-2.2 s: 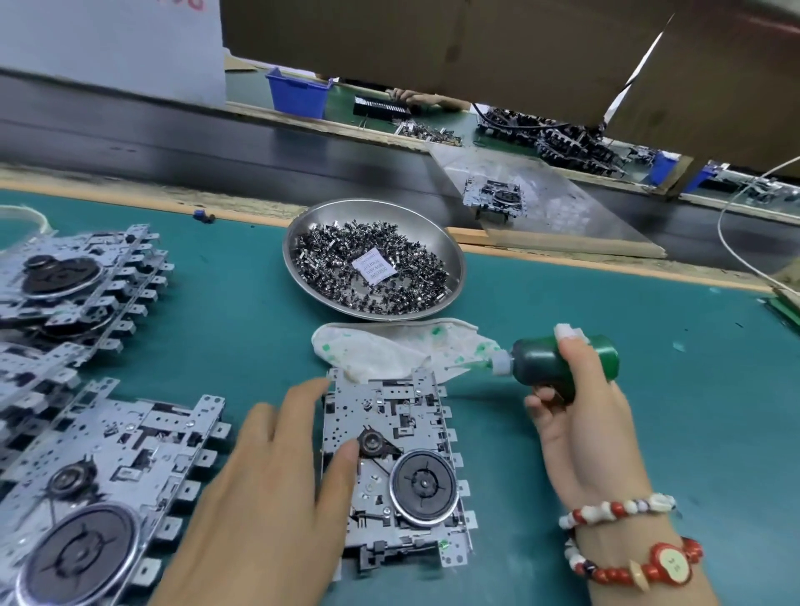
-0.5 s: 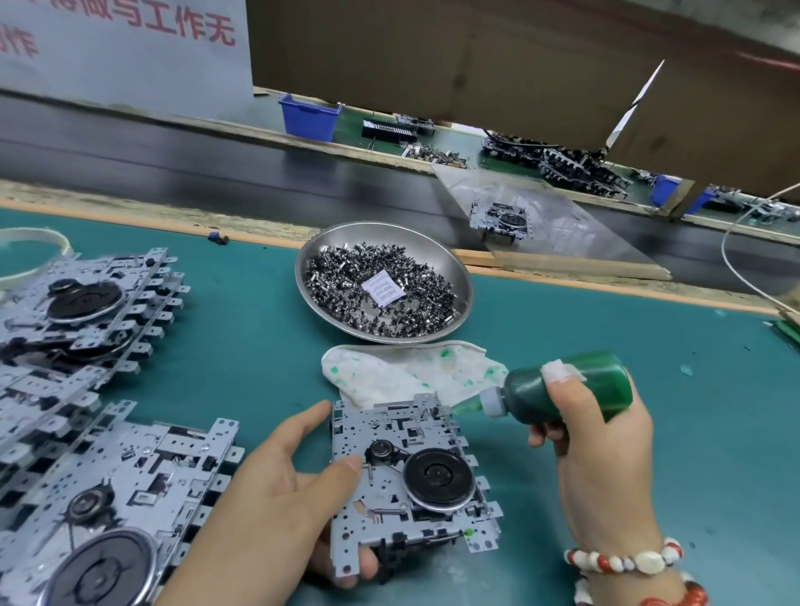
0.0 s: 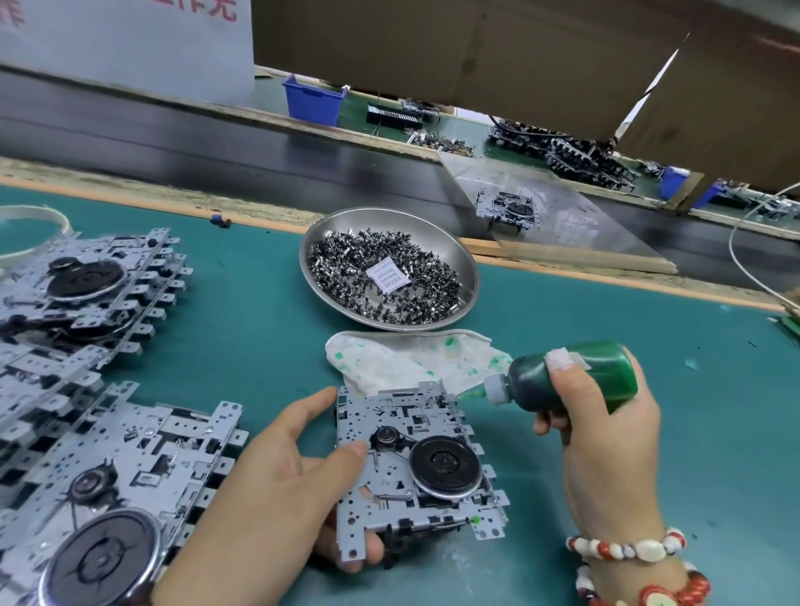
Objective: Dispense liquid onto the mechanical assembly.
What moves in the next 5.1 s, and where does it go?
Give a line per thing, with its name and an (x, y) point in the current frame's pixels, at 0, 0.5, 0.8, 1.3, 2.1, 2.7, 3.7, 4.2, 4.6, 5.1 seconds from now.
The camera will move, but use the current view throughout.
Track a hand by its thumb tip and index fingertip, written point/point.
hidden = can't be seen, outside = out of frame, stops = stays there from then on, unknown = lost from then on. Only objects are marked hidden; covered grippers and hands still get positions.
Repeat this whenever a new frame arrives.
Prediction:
green squeeze bottle: (565, 379) (564, 379) (565, 379) (567, 378) (567, 378) (585, 374) (510, 395) stops
left hand: (365, 434)/(345, 361) (365, 436)/(346, 366) (363, 435)/(345, 365) (362, 436)/(346, 365) (365, 435)/(344, 361) (369, 435)/(352, 364) (373, 453)/(360, 357) stops
right hand: (559, 362)/(561, 367) (560, 362)/(559, 367) (560, 361)/(560, 366) (565, 361)/(562, 367) (561, 359)/(562, 368) (572, 347)/(584, 364) (496, 380)/(487, 386) (494, 381)/(487, 385) stops

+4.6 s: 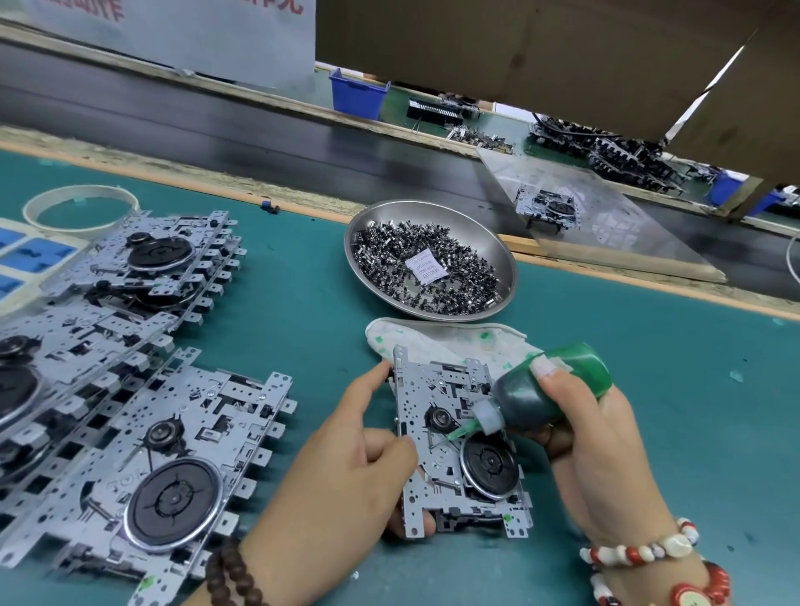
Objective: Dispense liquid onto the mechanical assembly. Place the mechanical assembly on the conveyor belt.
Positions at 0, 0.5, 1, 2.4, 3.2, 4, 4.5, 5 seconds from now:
green squeeze bottle: (545, 387) (548, 388) (573, 379) hidden hidden hidden (541, 407) (545, 385)
metal mechanical assembly with black flywheel: (459, 445) (459, 445) (459, 444) (610, 232) (625, 206) stops
metal mechanical assembly with black flywheel: (546, 209) (546, 209) (546, 209) (546, 209) (572, 193) stops
left hand: (413, 429)/(401, 338) (411, 427)/(400, 339) (420, 429)/(405, 347) (589, 217)/(569, 194) (562, 204)/(546, 200) (572, 195)/(558, 179) (419, 223)/(443, 188) (283, 383)/(304, 325)
right hand: (532, 373)/(521, 377) (531, 375)/(521, 373) (589, 362)/(557, 357) (641, 256)/(636, 261) (632, 214)/(629, 216) (636, 230)/(631, 223) (601, 457)/(602, 412) (503, 406)/(520, 383)

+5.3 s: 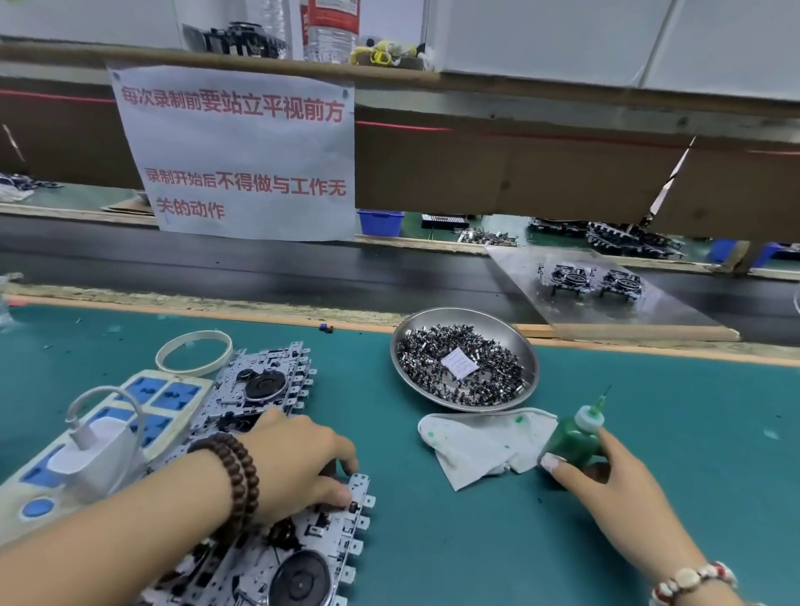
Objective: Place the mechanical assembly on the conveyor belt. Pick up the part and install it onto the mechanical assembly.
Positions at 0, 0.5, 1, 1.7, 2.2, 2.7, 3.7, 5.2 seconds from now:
green squeeze bottle: (574, 445) (605, 441) (615, 437) (611, 432) stops
metal mechanical assembly with black flywheel: (298, 550) (313, 532) (352, 485) (408, 484) (488, 509) (488, 515) (482, 536) (485, 530)
small metal part: hidden hidden hidden hidden hidden hidden (501, 420) (502, 463)
left hand: (366, 481)/(370, 455) (368, 484)/(360, 478) (377, 411)/(372, 413) (430, 408)/(433, 416) (510, 435)/(502, 423) (469, 427)/(490, 425) (466, 452)/(467, 431) (489, 441)/(485, 454)
right hand: (538, 460)/(553, 450) (567, 454)/(584, 447) (577, 448)/(594, 441) (589, 465)/(629, 430) (480, 377)/(470, 376) (469, 386)/(468, 388) (496, 430)/(497, 423) (500, 472)/(497, 461)

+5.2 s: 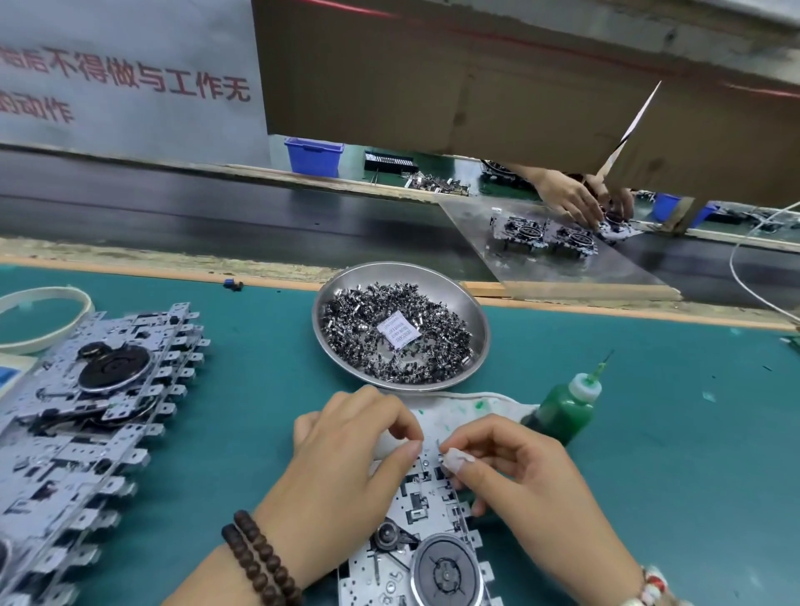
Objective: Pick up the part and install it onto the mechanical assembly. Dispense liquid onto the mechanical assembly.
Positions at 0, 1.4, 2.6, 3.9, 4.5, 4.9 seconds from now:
green squeeze bottle: (562, 412) (562, 412) (562, 412) (560, 431) (572, 431) (557, 447)
left hand: (426, 431)/(420, 448) (435, 446)/(428, 463) (440, 461)/(448, 466) (405, 444)/(388, 471) (396, 436)/(369, 472) (397, 434)/(375, 475)
right hand: (438, 463)/(435, 455) (432, 469)/(434, 465) (435, 470)/(434, 458) (557, 426)/(532, 411) (566, 436)/(544, 421) (538, 460)/(536, 433)

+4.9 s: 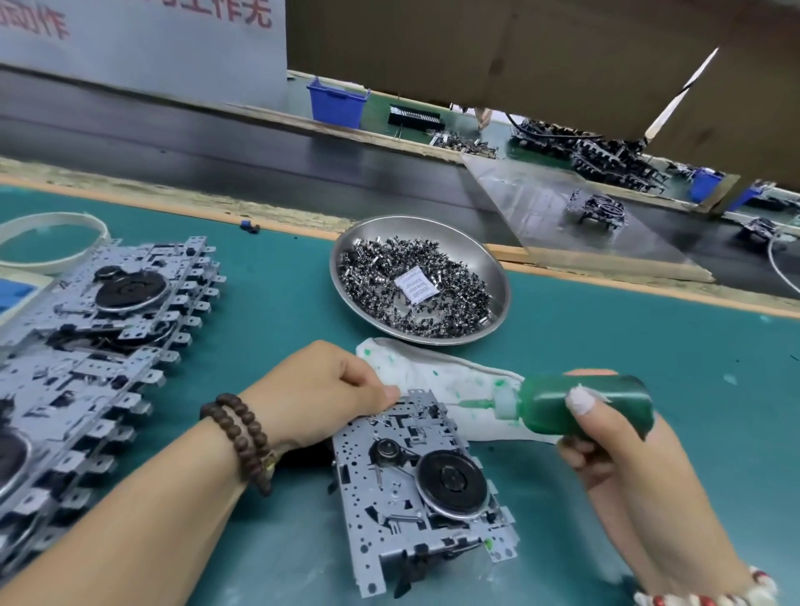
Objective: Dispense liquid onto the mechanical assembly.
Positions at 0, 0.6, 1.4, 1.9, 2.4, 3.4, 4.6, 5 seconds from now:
green squeeze bottle: (579, 406) (569, 408) (565, 408) (566, 408) (568, 407) (567, 408) (525, 439) (509, 441)
left hand: (410, 384)/(386, 421) (407, 383)/(390, 416) (409, 382)/(390, 415) (409, 384)/(391, 415) (409, 384)/(391, 415) (407, 383)/(389, 415) (420, 383)/(403, 406) (418, 384)/(400, 405)
right hand: (561, 414)/(558, 391) (553, 406)/(552, 404) (562, 407)/(553, 406) (563, 406)/(552, 403) (565, 407)/(551, 403) (565, 407)/(555, 405) (512, 454)/(507, 438) (488, 449)/(487, 431)

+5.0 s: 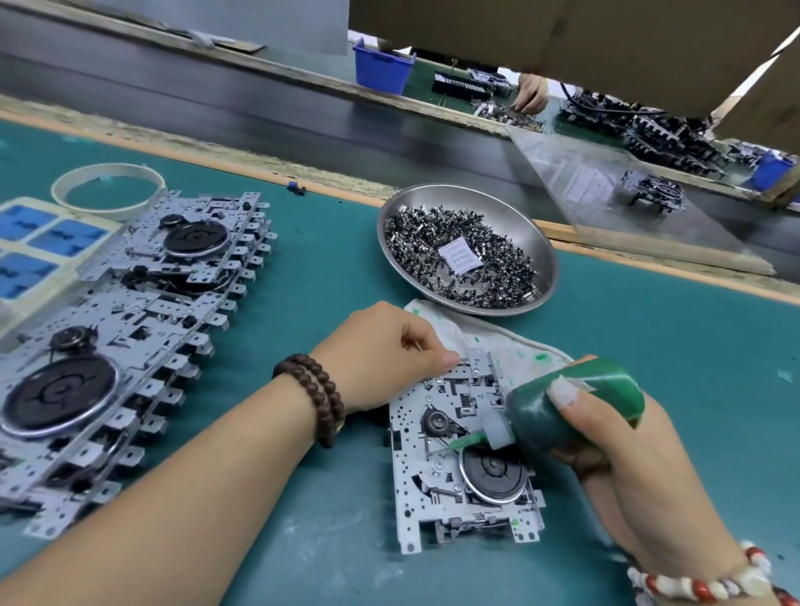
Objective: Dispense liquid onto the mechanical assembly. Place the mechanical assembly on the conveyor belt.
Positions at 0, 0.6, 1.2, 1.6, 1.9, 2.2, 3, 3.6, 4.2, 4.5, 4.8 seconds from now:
green squeeze bottle: (569, 406) (566, 407) (567, 404) (648, 409) (600, 414) (568, 434) hidden hidden (576, 422) stops
metal mechanical assembly with black flywheel: (461, 450) (463, 449) (464, 452) (465, 449) (467, 453) (475, 435) (721, 214) (620, 197) (659, 176) stops
left hand: (464, 351)/(444, 370) (463, 349)/(444, 368) (463, 349)/(447, 369) (464, 348)/(444, 372) (448, 351)/(444, 370) (443, 336)/(452, 363) (674, 152)/(634, 154) (581, 176)/(581, 167) (448, 263)/(464, 247) (255, 255)/(185, 163) (259, 258)/(197, 177)
right hand: (552, 409)/(545, 396) (567, 419)/(528, 388) (543, 425)/(542, 402) (767, 445)/(612, 373) (571, 433)/(559, 381) (531, 476)/(551, 389) (720, 220)/(691, 222) (644, 187)/(642, 210) (550, 360)/(557, 370) (562, 357)/(557, 369) (577, 355)/(566, 364)

